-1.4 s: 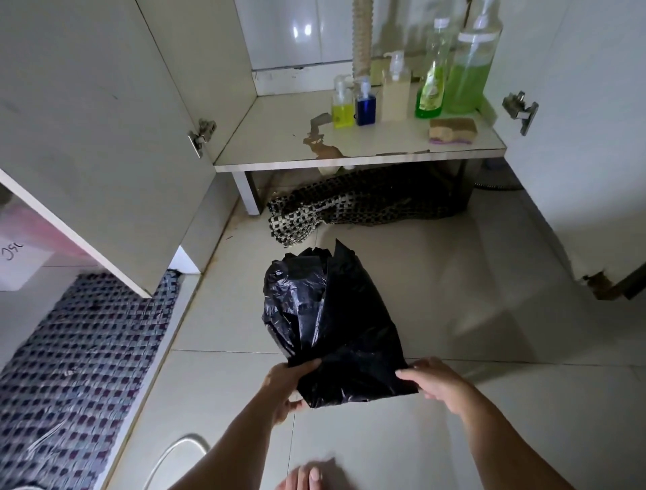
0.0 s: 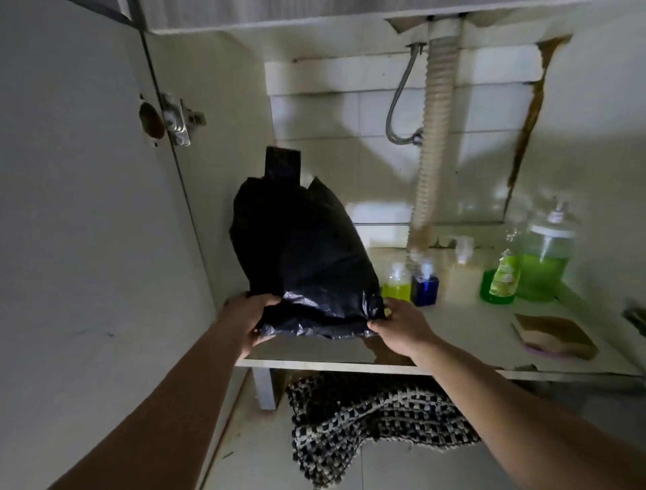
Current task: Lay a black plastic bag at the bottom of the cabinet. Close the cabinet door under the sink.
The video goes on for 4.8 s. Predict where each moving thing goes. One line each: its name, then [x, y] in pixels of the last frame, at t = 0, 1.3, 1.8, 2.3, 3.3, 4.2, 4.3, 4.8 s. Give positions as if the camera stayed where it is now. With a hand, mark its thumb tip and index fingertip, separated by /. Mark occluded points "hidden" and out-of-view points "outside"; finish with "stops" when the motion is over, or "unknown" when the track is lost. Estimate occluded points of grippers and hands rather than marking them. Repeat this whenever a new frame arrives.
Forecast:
black plastic bag: [306, 258] [295, 384] [295, 384] [295, 384] hidden hidden hidden hidden
light wood cabinet door: [91, 253] [91, 253] outside hidden [299, 244] [327, 214] [326, 219] [382, 271]
left hand: [282, 302]/[276, 299] [338, 482]/[334, 434] unknown
right hand: [371, 320]/[367, 313] outside/[487, 479] unknown

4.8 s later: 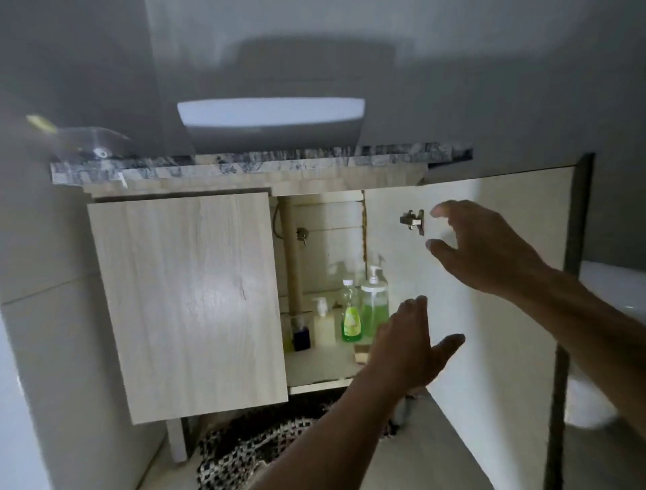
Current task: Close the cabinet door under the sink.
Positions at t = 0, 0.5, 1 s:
light wood cabinet door: [500, 313] [509, 304] [475, 336]
left hand: [476, 332]/[427, 298] [596, 302]/[549, 236] [512, 305]/[469, 234]
right hand: [423, 239]/[428, 210] [582, 203]/[595, 180] [490, 213]/[490, 179]

